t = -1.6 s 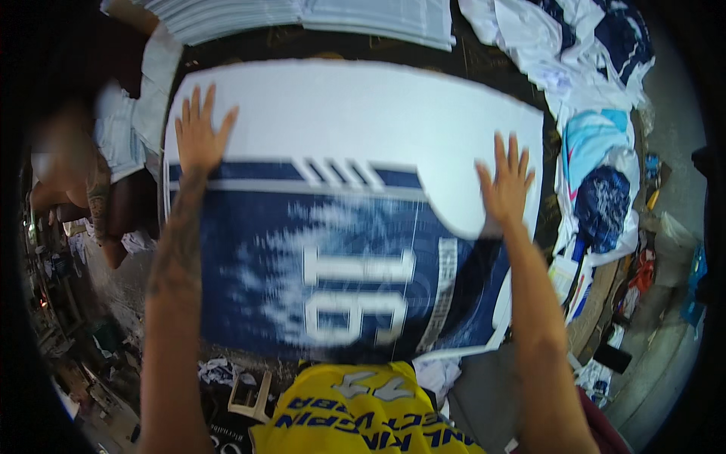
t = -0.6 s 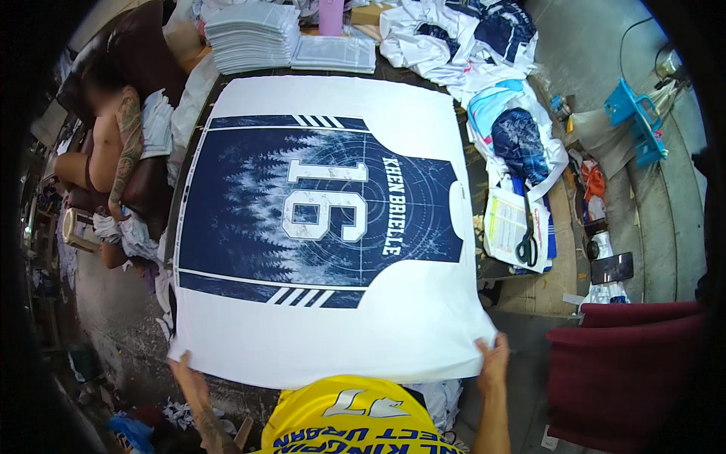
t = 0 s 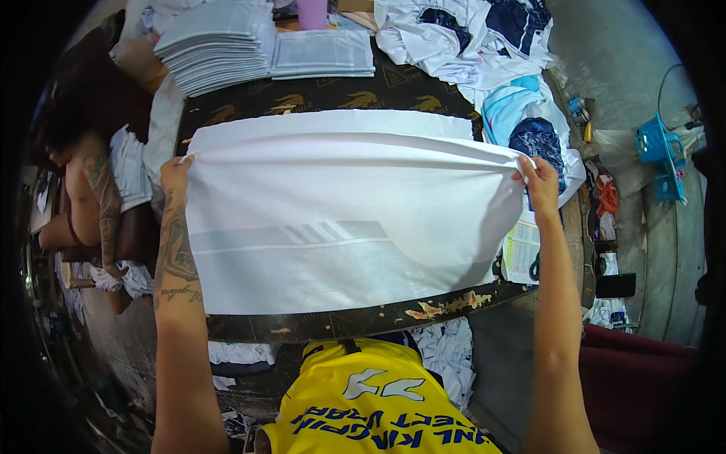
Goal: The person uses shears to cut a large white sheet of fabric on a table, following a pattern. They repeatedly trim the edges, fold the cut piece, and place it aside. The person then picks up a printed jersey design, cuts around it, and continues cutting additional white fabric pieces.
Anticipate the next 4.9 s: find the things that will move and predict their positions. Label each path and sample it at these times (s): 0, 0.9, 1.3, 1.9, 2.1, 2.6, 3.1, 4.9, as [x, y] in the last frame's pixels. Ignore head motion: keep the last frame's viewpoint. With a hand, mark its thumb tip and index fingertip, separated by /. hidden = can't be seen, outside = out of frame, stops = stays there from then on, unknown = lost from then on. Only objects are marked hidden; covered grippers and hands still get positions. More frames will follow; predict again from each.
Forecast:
white fabric with navy number 16 jersey print: [346, 221] [338, 216] [338, 199] [311, 233] [302, 214] [337, 220] [379, 213] [306, 278]
left hand: [192, 155]/[187, 159] [212, 176]/[193, 160] [231, 236]/[207, 218] [222, 229]/[216, 213] [224, 190]/[217, 174] [246, 181]/[226, 154] [433, 193]/[430, 162] outside/[655, 368]
right hand: [520, 155]/[517, 167] [479, 167]/[481, 171] [465, 266]/[473, 267] [433, 217]/[417, 191] [452, 198]/[443, 172] [481, 282]/[490, 280] [478, 290]/[485, 292] unknown

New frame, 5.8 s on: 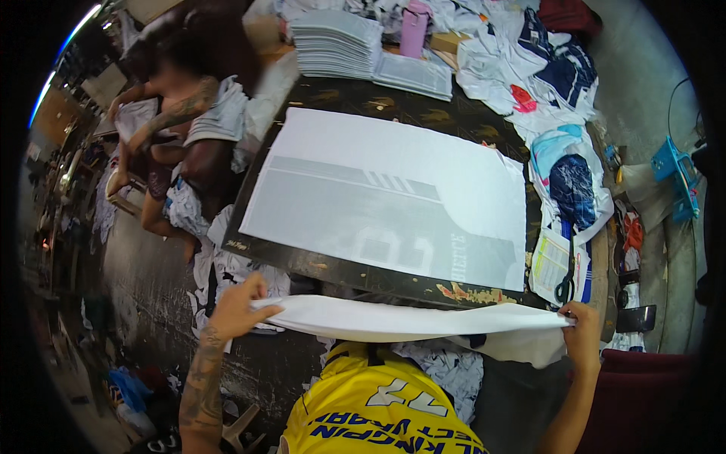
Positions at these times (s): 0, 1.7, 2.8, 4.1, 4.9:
white fabric with navy jersey front print: [414, 321] [375, 247] [405, 209] [417, 206] [380, 202]
left hand: [277, 311]/[261, 301] [248, 303]/[268, 317] [285, 137]/[280, 142] [469, 237]/[476, 218] [233, 231]/[227, 233]
right hand: [564, 329]/[562, 317] [456, 360]/[460, 353] [547, 207]/[547, 215] [501, 294]/[512, 296] [518, 291]/[521, 294]

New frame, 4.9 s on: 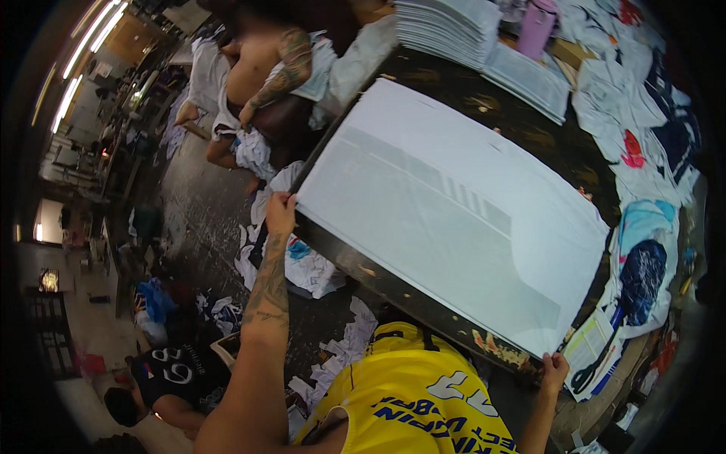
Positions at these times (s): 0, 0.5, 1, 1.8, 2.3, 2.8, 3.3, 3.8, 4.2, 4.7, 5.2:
white fabric with navy jersey front print: [454, 216] [452, 214] [467, 221] [515, 253] [524, 252] [521, 257] [532, 272] [525, 278] [526, 271] [527, 268] [519, 257]
large black shears: [594, 364] [594, 364] [594, 364] [594, 364] [596, 363] [568, 398] [503, 369] [495, 371] [488, 357] [495, 340] [521, 382]
left hand: [294, 196]/[288, 196] [293, 200]/[289, 193] [330, 204]/[314, 177] [561, 263]/[563, 263] [508, 332]/[514, 326] [501, 339]/[503, 335] [497, 345]/[505, 341] [500, 333]/[507, 332] [499, 327]/[506, 329] [498, 320]/[505, 329] [513, 334]/[527, 336]
right hand: [546, 353]/[547, 357] [565, 362]/[564, 368] [538, 358]/[540, 357] [523, 361]/[524, 369] [571, 378]/[586, 376] [535, 414]/[536, 415] [466, 386]/[469, 382] [457, 384]/[451, 391] [454, 356]/[436, 367] [468, 323]/[452, 333] [493, 407]/[483, 417]

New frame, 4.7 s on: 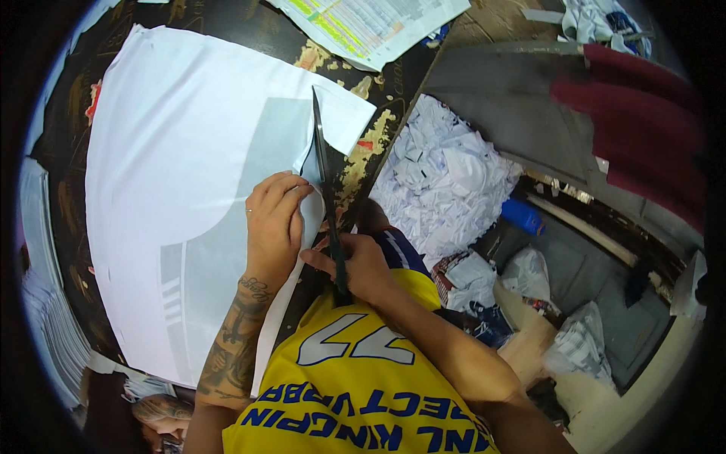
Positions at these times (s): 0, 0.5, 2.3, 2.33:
white fabric with navy jersey front print: [204, 187] [193, 216] [224, 212] [223, 212]
large black shears: [328, 199] [406, 149] [308, 37] [306, 38]
left hand: [293, 209]/[307, 190] [314, 182]/[318, 153] [366, 117]/[331, 107] [366, 117]/[331, 107]
right hand: [304, 257]/[324, 256] [441, 193]/[456, 189] [372, 5]/outside [372, 7]/outside

